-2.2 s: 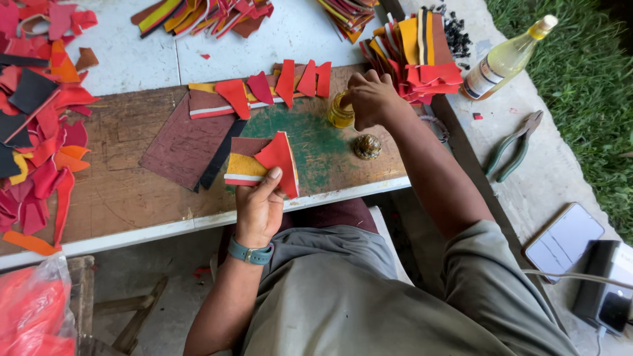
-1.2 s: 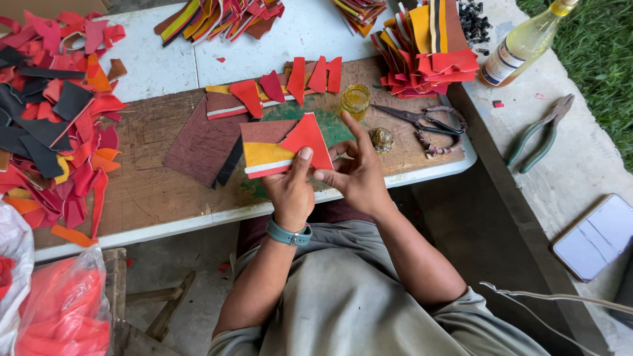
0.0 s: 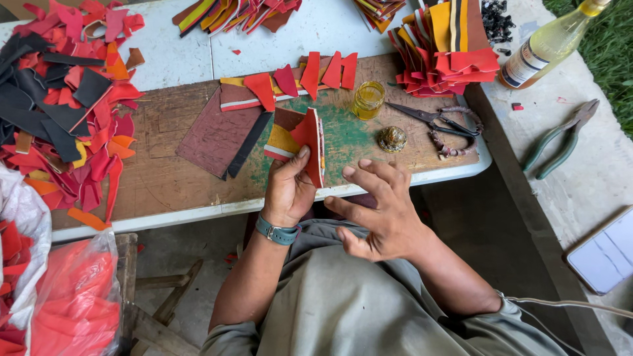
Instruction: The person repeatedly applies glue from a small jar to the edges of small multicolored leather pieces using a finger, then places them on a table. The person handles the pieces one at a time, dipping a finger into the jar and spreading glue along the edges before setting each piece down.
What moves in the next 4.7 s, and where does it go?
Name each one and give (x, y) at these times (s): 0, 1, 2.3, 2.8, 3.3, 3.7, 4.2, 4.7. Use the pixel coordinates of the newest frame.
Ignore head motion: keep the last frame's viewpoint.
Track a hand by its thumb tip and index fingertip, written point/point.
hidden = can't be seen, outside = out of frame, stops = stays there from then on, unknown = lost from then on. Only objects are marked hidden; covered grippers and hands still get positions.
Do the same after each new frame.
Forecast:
striped leather piece with red-orange tip: (296, 141) (276, 145) (306, 140) (308, 142) (303, 141) (301, 149) (287, 148) (289, 146)
left hand: (303, 151)/(304, 132) (280, 155)/(279, 134) (310, 151)/(314, 134) (312, 153)/(316, 133) (308, 150)/(311, 132) (310, 160)/(311, 137) (293, 158)/(291, 138) (295, 154)/(296, 135)
right hand: (336, 229)/(328, 200) (394, 117)/(373, 93) (366, 206)/(341, 183) (360, 192)/(337, 158) (355, 230)/(331, 207) (355, 191)/(332, 171) (399, 115)/(372, 99) (391, 119)/(362, 100)

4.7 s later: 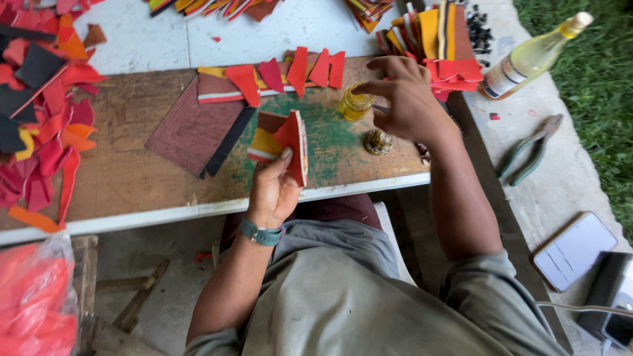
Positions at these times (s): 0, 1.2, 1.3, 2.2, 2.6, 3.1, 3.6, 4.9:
striped leather piece with red-orange tip: (279, 142) (295, 145) (295, 149) (284, 155) (245, 146) (188, 74) (206, 82) (206, 82)
left hand: (286, 152)/(286, 132) (302, 159)/(304, 139) (301, 160)/(305, 138) (289, 161)/(298, 148) (262, 153)/(249, 141) (200, 78)/(191, 76) (193, 74)/(136, 76) outside
right hand: (384, 118)/(356, 97) (360, 189)/(335, 164) (355, 187)/(328, 170) (339, 211)/(308, 200) (344, 220)/(323, 195) (360, 207)/(355, 171) (335, 189)/(336, 149) (330, 170)/(333, 138)

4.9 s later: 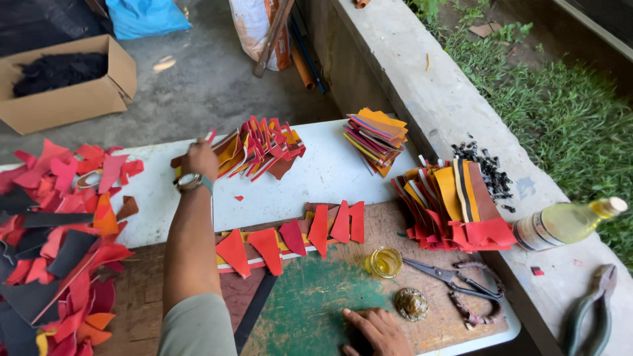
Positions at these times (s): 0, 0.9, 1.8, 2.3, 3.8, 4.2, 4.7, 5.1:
striped leather piece with crimson tip: (198, 150) outside outside outside outside outside outside outside
left hand: (206, 148)/(201, 139) outside outside outside outside/(318, 354) outside/(312, 352) outside/(293, 337) outside/(328, 349)
right hand: (346, 346)/(347, 308) outside/(368, 298) outside/(358, 331) outside/(364, 334) (409, 287)/(374, 267) (406, 274)/(375, 257) (422, 327)/(396, 303) outside

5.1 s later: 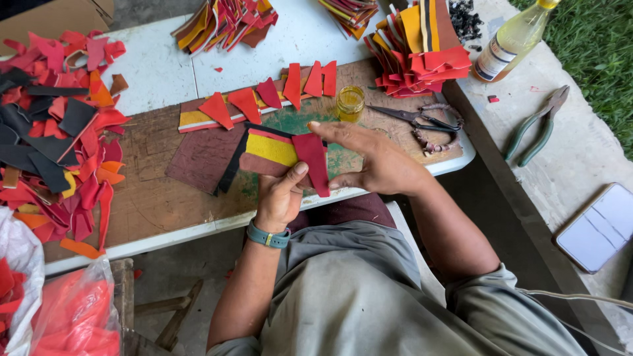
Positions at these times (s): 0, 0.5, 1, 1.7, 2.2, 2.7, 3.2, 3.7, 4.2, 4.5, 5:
striped leather piece with crimson tip: (284, 157) (282, 158) (290, 158) (288, 158) (286, 161) (286, 163) (263, 162) (272, 159) (285, 157) (284, 159) (288, 162)
left hand: (302, 165)/(294, 137) (300, 163)/(291, 140) (300, 167)/(297, 149) (293, 170)/(299, 154) (293, 170)/(295, 155) (298, 176)/(295, 154) (273, 169)/(273, 152) (278, 170)/(279, 151) (295, 166)/(294, 148) (291, 170)/(289, 152) (295, 174)/(295, 154)
right hand: (332, 191)/(314, 127) (328, 172)/(325, 110) (346, 166)/(341, 130) (329, 200)/(321, 161) (328, 199)/(314, 156) (323, 209)/(307, 166) (375, 121)/(359, 92) (371, 116)/(344, 101) (336, 202)/(318, 167) (333, 183)/(324, 151) (330, 184)/(320, 140)

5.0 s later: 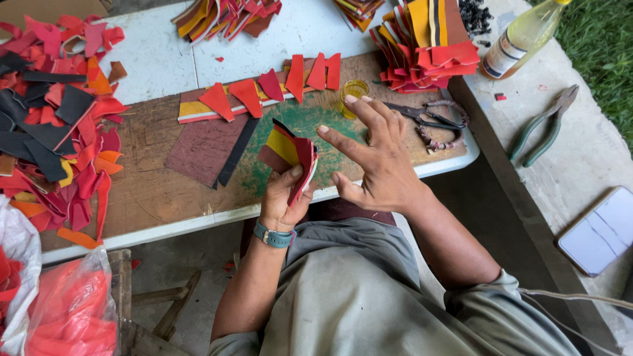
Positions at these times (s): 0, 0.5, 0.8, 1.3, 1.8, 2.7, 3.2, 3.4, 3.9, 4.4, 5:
striped leather piece with crimson tip: (291, 155) (280, 153) (272, 159) (279, 151) (292, 151) (283, 150) (282, 148) (282, 149) (280, 147) (280, 147) (289, 158)
left hand: (297, 167)/(298, 148) (287, 162)/(287, 145) (280, 163)/(283, 150) (282, 161)/(282, 147) (301, 161)/(298, 141) (300, 167)/(295, 141) (296, 168)/(294, 147) (297, 166)/(296, 147) (295, 163)/(294, 141) (295, 164)/(296, 146) (297, 174)/(303, 153)
right hand: (332, 179)/(323, 134) (336, 185)/(327, 158) (377, 118)/(355, 94) (382, 109)/(356, 90) (345, 193)/(330, 157) (327, 206)/(333, 147) (321, 213)/(316, 175) (320, 213)/(316, 182) (322, 232)/(314, 200) (320, 232)/(308, 199) (324, 184)/(320, 159)

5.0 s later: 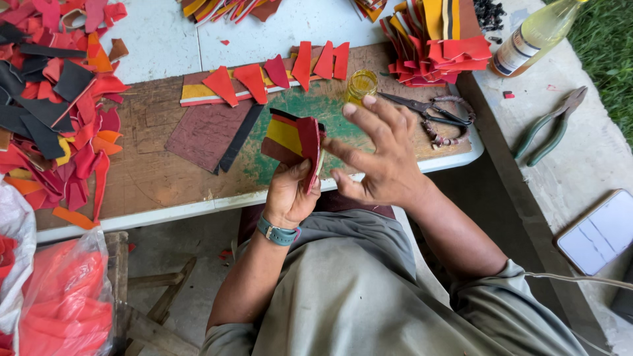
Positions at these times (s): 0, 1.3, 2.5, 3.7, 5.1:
striped leather piece with crimson tip: (294, 144) (221, 124) (187, 101) stops
brown and yellow leather piece with red tip: hidden outside outside outside (297, 151)
left hand: (303, 160)/(309, 139) (240, 131)/(233, 117) (159, 77)/(127, 82) outside (309, 154)/(300, 162)
right hand: (332, 172)/(329, 145) (371, 157)/(371, 119) (355, 153)/(358, 121) (358, 151)/(364, 123) (326, 159)/(348, 114)

